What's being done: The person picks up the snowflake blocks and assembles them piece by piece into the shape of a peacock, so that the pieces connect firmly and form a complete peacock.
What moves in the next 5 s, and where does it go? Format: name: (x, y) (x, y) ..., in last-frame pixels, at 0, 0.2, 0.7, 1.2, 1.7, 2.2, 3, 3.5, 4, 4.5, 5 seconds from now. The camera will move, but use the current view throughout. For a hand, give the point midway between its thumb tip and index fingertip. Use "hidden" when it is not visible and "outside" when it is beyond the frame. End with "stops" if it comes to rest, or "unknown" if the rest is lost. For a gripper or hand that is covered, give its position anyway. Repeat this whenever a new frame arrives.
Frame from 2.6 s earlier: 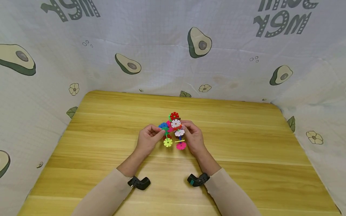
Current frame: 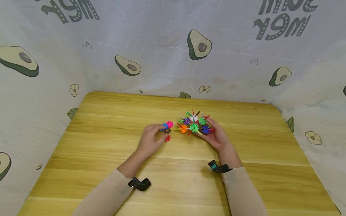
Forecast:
multicolored snowflake block assembly: (194, 124) (199, 124) (202, 117) stops
light blue snowflake block: (165, 126) (165, 126) (164, 135) (162, 133) (163, 130) (162, 128) (163, 128) (161, 128) stops
blue snowflake block: (163, 129) (163, 131) (162, 136) (160, 134) (158, 128) (155, 129) (161, 136) (163, 133) (167, 129) stops
brown snowflake block: (168, 131) (168, 131) (168, 131) (168, 131) (169, 133) (170, 130) (168, 129) (167, 127) (162, 121) (164, 122) (160, 121)
left hand: (173, 133) (175, 136) (173, 136) (171, 134) (167, 128) (166, 127) (168, 131) (167, 129) (165, 130) (166, 133) (163, 123)
right hand: (213, 118) (217, 118) (225, 116) (190, 123) (173, 134) stops

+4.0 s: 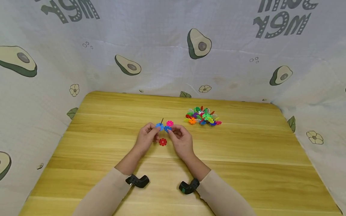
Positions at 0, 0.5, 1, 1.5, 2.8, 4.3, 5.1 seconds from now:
blue snowflake block: (167, 128) (168, 130) (167, 128) (159, 120) (163, 124) (152, 123) (153, 129)
red snowflake block: (163, 142) (163, 142) (163, 142) (164, 140) (168, 134) (161, 127) (161, 126)
pink snowflake block: (170, 124) (170, 124) (170, 124) (170, 124) (170, 124) (165, 128) (165, 129)
left hand: (164, 130) (166, 132) (162, 123) (162, 124) (169, 132) (162, 124) (165, 125)
right hand: (175, 130) (174, 131) (173, 131) (169, 141) (173, 136) (172, 129) (170, 132)

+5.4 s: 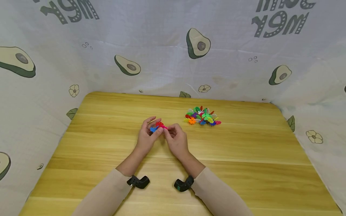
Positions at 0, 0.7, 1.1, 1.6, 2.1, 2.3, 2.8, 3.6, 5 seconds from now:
multicolored snowflake block assembly: (202, 116) (202, 116) (202, 116) (196, 115) (195, 116) (195, 114) (187, 115) (177, 124) hidden
blue snowflake block: (153, 130) (157, 137) (157, 136) (156, 136) (156, 136) (155, 136) (156, 134) (160, 136) hidden
right hand: (170, 130) (173, 125) (205, 108) (210, 110) (211, 111) (210, 109) (201, 111) (190, 119) unknown

